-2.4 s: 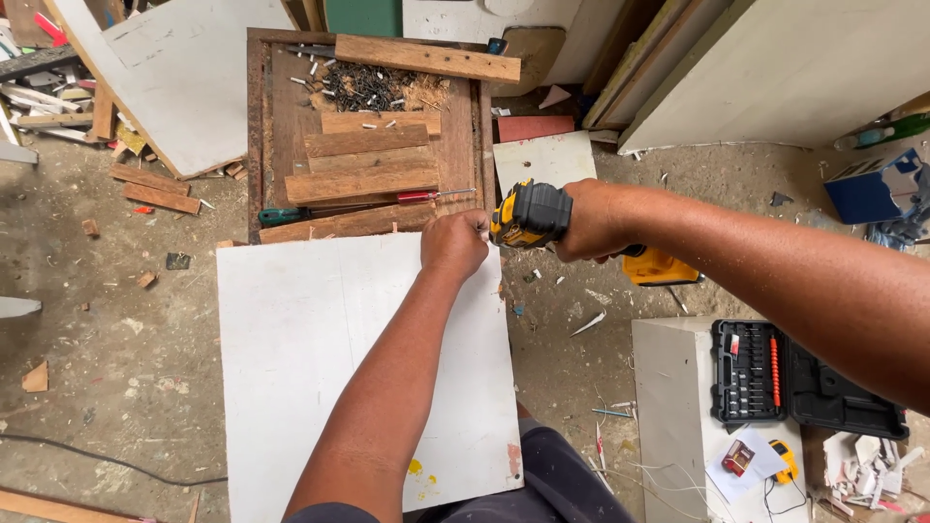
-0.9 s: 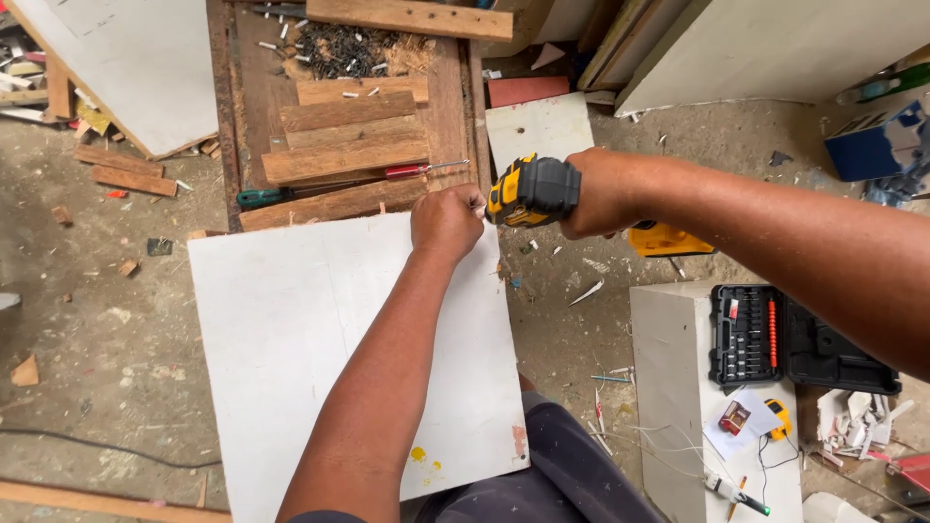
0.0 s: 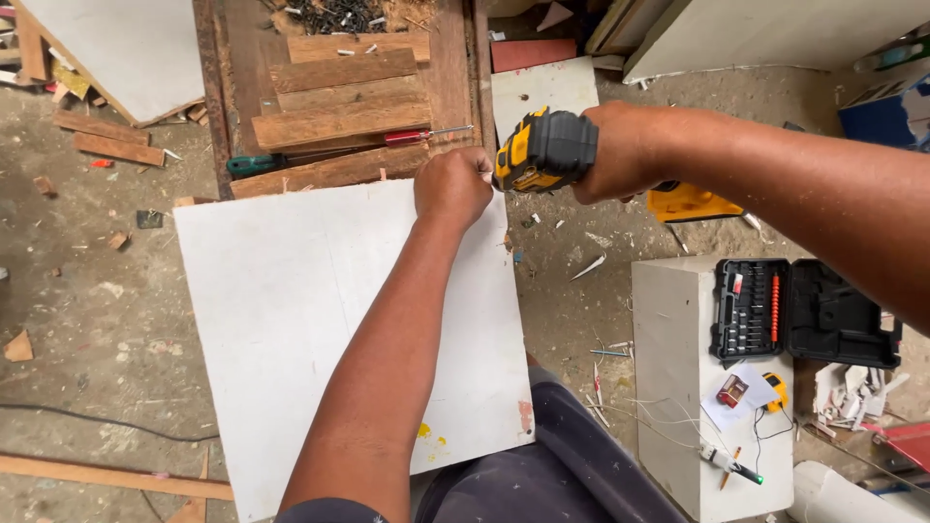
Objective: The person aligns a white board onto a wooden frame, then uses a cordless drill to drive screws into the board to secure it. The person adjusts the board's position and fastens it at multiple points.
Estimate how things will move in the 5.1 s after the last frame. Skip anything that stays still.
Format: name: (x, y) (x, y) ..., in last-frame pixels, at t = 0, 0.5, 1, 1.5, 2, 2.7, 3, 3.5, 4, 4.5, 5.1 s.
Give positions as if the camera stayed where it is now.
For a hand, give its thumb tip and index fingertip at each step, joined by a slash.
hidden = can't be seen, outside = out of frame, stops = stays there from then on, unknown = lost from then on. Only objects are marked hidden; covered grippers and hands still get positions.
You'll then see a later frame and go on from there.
yellow and black cordless drill: (548, 151) (555, 157) (552, 160) (553, 147) (557, 148) (562, 158) (600, 147) (658, 316) (667, 418) (646, 360) (656, 408)
left hand: (485, 182)/(494, 184) (477, 184)/(493, 182) (474, 178)/(495, 181) (472, 179)/(494, 182) (472, 173)/(497, 181) (474, 170)/(499, 180) (484, 177)/(499, 180) (490, 174)/(496, 172) (485, 175)/(498, 170) (483, 185)/(497, 167) (482, 170)/(476, 173)
right hand: (599, 181)/(600, 188) (594, 195)/(588, 186) (596, 193)/(596, 177) (600, 183)/(602, 175) (591, 188)/(596, 171) (599, 185)/(600, 166) (636, 198)/(638, 177) (645, 349)/(654, 337) (650, 444)/(653, 449) (626, 384)/(632, 389) (639, 432)/(644, 437)

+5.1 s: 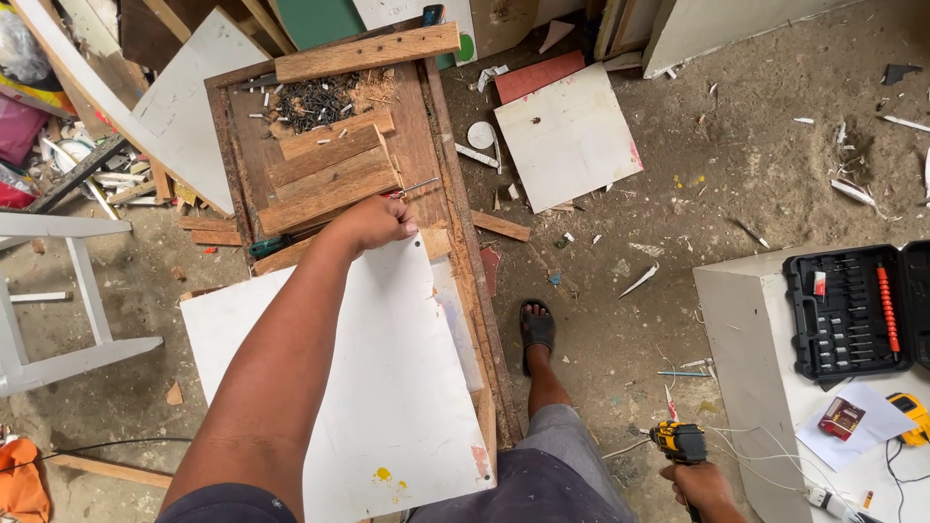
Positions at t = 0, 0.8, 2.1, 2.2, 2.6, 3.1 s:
yellow and black cordless drill: (680, 443) (660, 420) (661, 485) (649, 469) (606, 420) (573, 477)
left hand: (413, 227)/(404, 232) (407, 228)/(411, 221) (492, 481)/(474, 433) (493, 486)/(482, 443) (475, 511)/(486, 461) outside
right hand: (661, 471)/(668, 477) (646, 451)/(653, 462) (655, 507)/(665, 489) (648, 494)/(655, 467) (580, 437)/(590, 439) (554, 495)/(543, 475)

